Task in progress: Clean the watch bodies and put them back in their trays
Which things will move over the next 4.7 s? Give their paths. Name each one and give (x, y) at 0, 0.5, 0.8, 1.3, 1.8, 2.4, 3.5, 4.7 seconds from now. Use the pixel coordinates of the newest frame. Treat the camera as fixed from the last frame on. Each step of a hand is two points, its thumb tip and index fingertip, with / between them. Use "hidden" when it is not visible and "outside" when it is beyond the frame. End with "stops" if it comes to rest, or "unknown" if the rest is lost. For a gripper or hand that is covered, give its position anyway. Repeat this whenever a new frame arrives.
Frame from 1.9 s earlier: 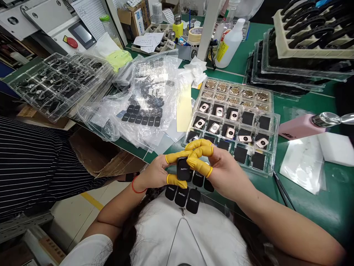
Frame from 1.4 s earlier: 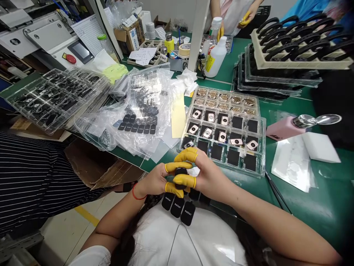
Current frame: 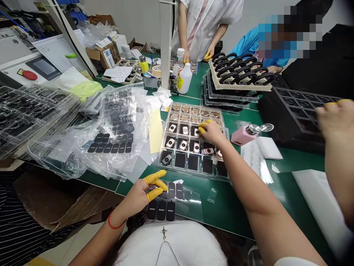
rose gold smartwatch body: (196, 132) (194, 135) (166, 186) (164, 199) (167, 212) (158, 217) (155, 206) (165, 212)
clear sheet of black screen stickers: (170, 202) (172, 198) (170, 212) (169, 228) (169, 240) (166, 247) (162, 233) (166, 238)
left hand: (162, 189)/(166, 173) (166, 180)/(169, 171) (176, 197)/(174, 179) (172, 213)/(172, 185) (174, 227)/(175, 199) (164, 234)/(164, 204) (162, 219)/(159, 192) (170, 226)/(171, 196)
right hand: (201, 129)/(199, 129) (197, 140)/(194, 134) (175, 196)/(164, 195) (172, 210)/(164, 209) (173, 215)/(170, 219) (192, 198)/(189, 191) (179, 195)/(177, 197) (165, 204)/(167, 205)

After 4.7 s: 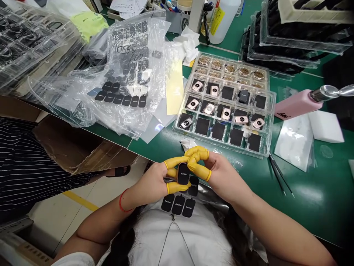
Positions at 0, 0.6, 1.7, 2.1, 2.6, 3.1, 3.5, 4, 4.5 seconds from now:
rose gold smartwatch body: (183, 174) (183, 175) (230, 107) (230, 88) (229, 90) stops
rose gold smartwatch body: (214, 89) (214, 89) (214, 89) (214, 89) (217, 84) (185, 161) (185, 166) (183, 170) (177, 168)
clear sheet of black screen stickers: (183, 197) (182, 199) (188, 182) (183, 181) (185, 177) (186, 189) (186, 192) (185, 196) (178, 197)
left hand: (188, 187)/(191, 159) (187, 188)/(191, 161) (191, 169)/(191, 171) (185, 163)/(185, 147) (186, 155)/(190, 157) (192, 175)/(191, 150) (190, 179)/(188, 154) (188, 184)/(187, 160) (183, 181)/(180, 158)
right hand: (187, 163)/(189, 166) (186, 165)/(189, 170) (230, 102)/(232, 99) (228, 83)/(224, 84) (221, 85)/(219, 80) (196, 166)/(189, 167) (190, 163)/(188, 161) (205, 157)/(200, 161) (185, 151)/(181, 150)

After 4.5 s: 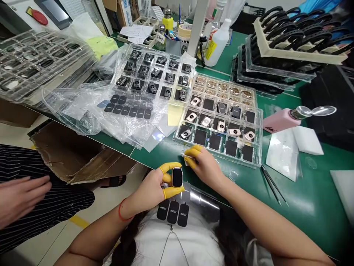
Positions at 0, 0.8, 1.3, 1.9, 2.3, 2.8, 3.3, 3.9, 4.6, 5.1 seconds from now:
rose gold smartwatch body: (177, 177) (169, 167) (170, 165) (179, 175) (178, 175) (179, 175) (210, 100) (209, 101) stops
rose gold smartwatch body: (195, 100) (195, 100) (195, 100) (195, 100) (195, 100) (195, 100) (195, 100) (196, 99) (182, 165) (176, 176)
clear sheet of black screen stickers: (179, 205) (177, 188) (177, 188) (177, 203) (177, 204) (177, 204) (177, 188) (173, 180) (186, 191) (179, 204)
small white cleaning cloth: (187, 157) (181, 150) stops
left hand: (184, 189)/(180, 167) (175, 177)/(172, 156) (175, 176)/(171, 154) (183, 187)/(182, 162) (183, 187)/(183, 163) (183, 186)/(184, 164) (181, 171)/(183, 163) (176, 161)/(179, 156) (189, 177)/(188, 157) (181, 191)/(182, 166)
right hand: (185, 159)/(181, 159) (191, 158)/(188, 155) (188, 171)/(189, 175) (180, 165)/(183, 169) (180, 165)/(183, 169) (173, 171)/(178, 169) (212, 93)/(213, 99) (194, 101)/(194, 98) (190, 169)/(190, 176) (191, 165)/(188, 161)

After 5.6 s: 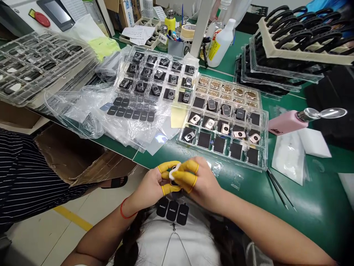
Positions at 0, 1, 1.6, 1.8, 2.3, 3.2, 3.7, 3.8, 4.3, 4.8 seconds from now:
rose gold smartwatch body: (174, 177) (170, 166) (179, 177) (179, 177) (179, 178) (178, 176) (182, 175) (181, 174) (182, 176) (172, 175)
clear sheet of black screen stickers: (176, 205) (182, 191) (183, 201) (183, 202) (182, 202) (181, 202) (188, 201) (187, 201) (188, 198) (176, 197)
small white cleaning cloth: (174, 174) (182, 152) (182, 152) (182, 152) (182, 152) (182, 152) (182, 152) (182, 152) (182, 152) (178, 166)
left hand: (182, 189)/(181, 165) (179, 175)/(173, 155) (187, 190)/(184, 165) (187, 190)/(185, 166) (186, 191)/(184, 166) (185, 190)/(183, 166) (190, 188)/(187, 165) (189, 187)/(188, 165) (189, 188)/(187, 167) (179, 187)/(177, 166)
right hand: (179, 181)/(173, 180) (187, 170)/(188, 173) (183, 167)/(186, 173) (183, 168)/(185, 174) (182, 169)/(185, 175) (176, 178)/(178, 163) (187, 159)/(181, 164) (182, 171)/(179, 161) (188, 153)/(184, 156) (183, 166)/(176, 163)

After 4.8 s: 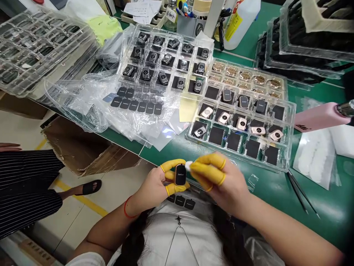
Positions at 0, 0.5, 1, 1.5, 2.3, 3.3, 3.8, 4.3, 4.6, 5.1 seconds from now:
rose gold smartwatch body: (180, 174) (182, 173) (183, 174) (187, 180) (184, 173) (185, 181) (181, 174) (176, 165) (184, 171) (192, 184)
clear sheet of black screen stickers: (185, 198) (184, 199) (186, 198) (188, 203) (188, 197) (198, 190) (194, 190) (190, 190) (195, 190) (206, 210)
small white cleaning cloth: (189, 166) (182, 179) (193, 186) (195, 166) (205, 155) stops
left hand: (188, 188)/(185, 164) (187, 184)/(186, 163) (190, 187)/(187, 163) (194, 194)/(193, 169) (191, 185)/(187, 161) (185, 188)/(187, 166) (185, 185)/(182, 158) (183, 176)/(175, 149) (191, 182)/(186, 157) (198, 198)/(198, 169)
right hand: (194, 166)/(186, 163) (191, 184)/(179, 180) (200, 189)/(191, 188) (200, 174)/(190, 170) (208, 175)/(208, 179) (210, 182)/(202, 180) (203, 179)/(198, 178) (195, 179)/(194, 183) (202, 175)/(204, 179) (194, 174)/(196, 179)

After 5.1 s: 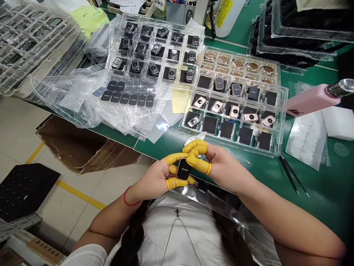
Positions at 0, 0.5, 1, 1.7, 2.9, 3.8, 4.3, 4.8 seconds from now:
rose gold smartwatch body: (184, 169) (184, 169) (189, 170) (210, 77) (206, 78) stops
rose gold smartwatch body: (200, 102) (200, 102) (200, 102) (200, 102) (188, 167) (182, 161) (181, 166) (178, 168)
clear sheet of black screen stickers: (198, 194) (198, 194) (204, 200) (197, 175) (210, 189) (204, 193) (199, 198) (194, 194)
small white cleaning cloth: (194, 139) (194, 139) (194, 139) (194, 139) (194, 139) (194, 139) (189, 146) (179, 164)
left hand: (191, 183)/(191, 157) (190, 182)/(191, 157) (195, 183)/(197, 161) (190, 161)/(188, 142) (197, 181)/(194, 145) (191, 175)/(186, 153) (191, 181)/(185, 157) (187, 179)/(185, 156)
right hand: (184, 159)/(188, 165) (188, 158)/(188, 163) (184, 154)/(186, 162) (215, 70)/(215, 71) (196, 159)/(191, 158) (214, 154)/(213, 158) (195, 144)/(192, 143) (183, 169)/(176, 171)

